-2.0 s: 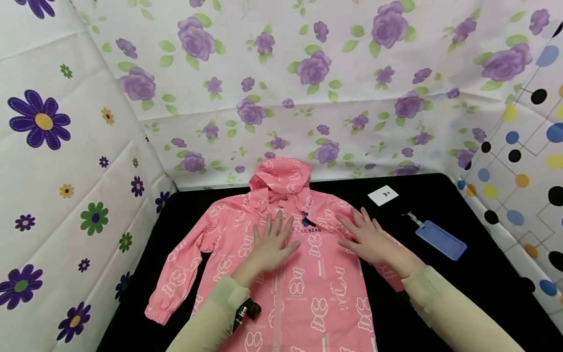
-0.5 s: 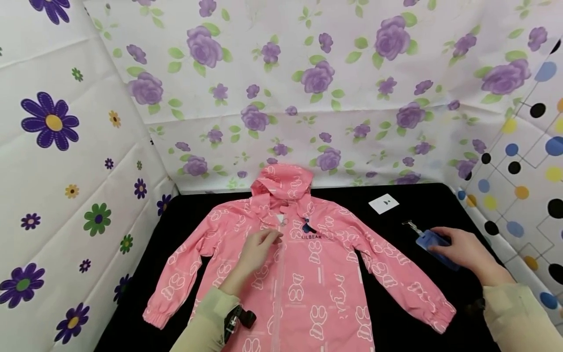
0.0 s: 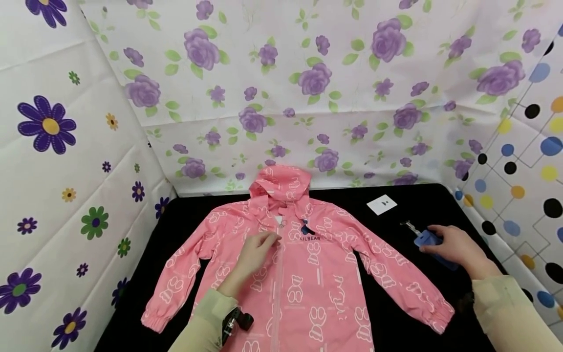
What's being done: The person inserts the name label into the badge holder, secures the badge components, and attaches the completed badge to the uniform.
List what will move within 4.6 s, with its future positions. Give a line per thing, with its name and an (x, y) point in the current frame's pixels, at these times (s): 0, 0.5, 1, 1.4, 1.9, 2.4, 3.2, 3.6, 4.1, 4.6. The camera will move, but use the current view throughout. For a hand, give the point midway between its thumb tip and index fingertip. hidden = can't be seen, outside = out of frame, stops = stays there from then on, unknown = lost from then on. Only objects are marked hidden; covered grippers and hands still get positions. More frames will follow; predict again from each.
blue badge holder: (436, 249) (437, 252) (439, 253) (439, 256) (437, 252) (399, 227) (330, 212) (301, 226) stops
metal badge clip with clear strap: (410, 226) (411, 227) (412, 228) (416, 228) (428, 226) (429, 215) (358, 219) (331, 223) (328, 223) (326, 227)
left hand: (275, 234) (275, 234) (274, 236) (272, 235) (267, 234) (274, 229) (289, 217) (289, 220) (285, 219) (284, 218)
right hand: (418, 235) (419, 236) (424, 235) (426, 234) (434, 231) (413, 223) (343, 217) (317, 227) (326, 223) (326, 225)

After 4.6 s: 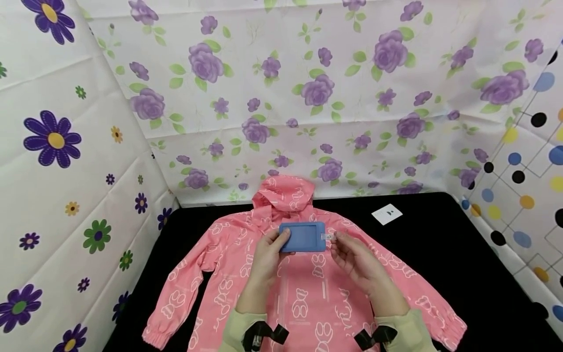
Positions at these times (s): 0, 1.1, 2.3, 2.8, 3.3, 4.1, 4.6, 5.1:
metal badge clip with clear strap: (332, 238) (334, 233) (329, 236) (323, 241) (320, 243) stops
left hand: (288, 228) (287, 227) (304, 234) (308, 237) stops
right hand: (331, 235) (337, 231) (333, 236) (324, 238) stops

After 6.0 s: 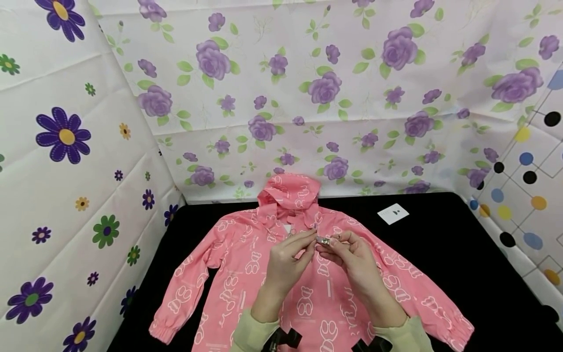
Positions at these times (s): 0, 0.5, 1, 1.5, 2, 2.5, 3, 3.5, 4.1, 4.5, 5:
metal badge clip with clear strap: (324, 241) (322, 242) (322, 244) (319, 244) (321, 242) (325, 238) (329, 234) (332, 232) (336, 233) stops
left hand: (311, 237) (309, 237) (307, 239) (304, 239) (303, 235) (303, 233) (300, 229) (302, 239) (306, 241) (302, 239) (296, 239)
right hand: (326, 239) (324, 241) (324, 242) (324, 241) (324, 239) (329, 234) (331, 231) (335, 229) stops

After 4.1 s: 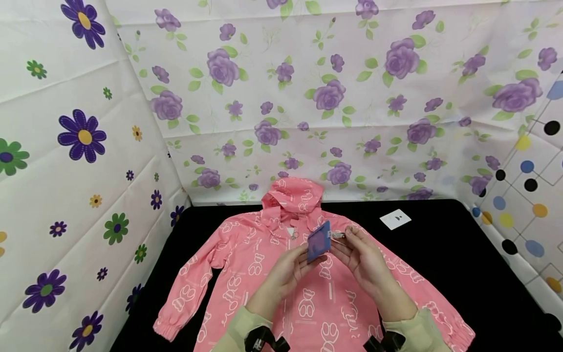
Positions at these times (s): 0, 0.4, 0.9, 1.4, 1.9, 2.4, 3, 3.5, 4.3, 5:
blue badge holder: (318, 242) (317, 241) (314, 242) (315, 245) (312, 247) (308, 246) (292, 247) (285, 249) stops
metal badge clip with clear strap: (339, 236) (340, 236) (341, 237) (351, 242) (347, 242) (345, 244) (351, 246) (345, 250) (329, 249) (326, 249)
left hand: (308, 243) (304, 241) (299, 241) (299, 242) (296, 243) (293, 243) (279, 244) (271, 246) stops
right hand: (340, 230) (340, 230) (339, 232) (340, 237) (343, 235) (344, 236) (350, 237) (346, 244) (332, 242) (328, 242)

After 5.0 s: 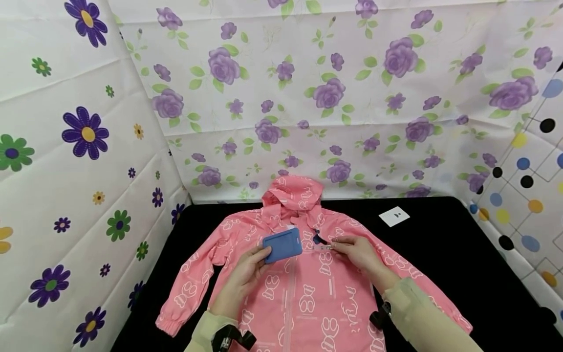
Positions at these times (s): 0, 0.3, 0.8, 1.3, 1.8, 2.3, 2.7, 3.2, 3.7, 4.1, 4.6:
right hand: (328, 239) (329, 240) (331, 241) (333, 241) (335, 243) (337, 238) (340, 236) (342, 236) (342, 238) stops

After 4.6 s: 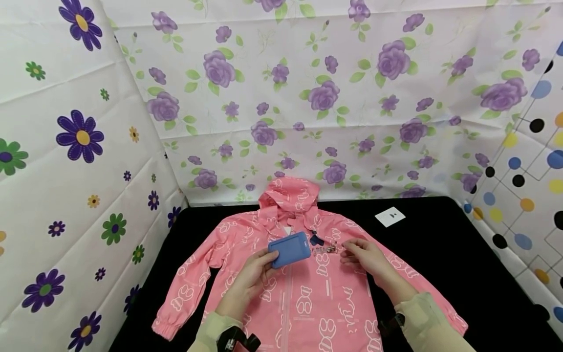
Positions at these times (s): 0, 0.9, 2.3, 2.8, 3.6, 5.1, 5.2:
blue badge holder: (289, 249) (289, 246) (306, 257) (311, 259) stops
left hand: (275, 249) (277, 246) (288, 257) (297, 259) (300, 265) (286, 244) (285, 243)
right hand: (339, 242) (339, 245) (328, 247) (324, 248) (322, 255) stops

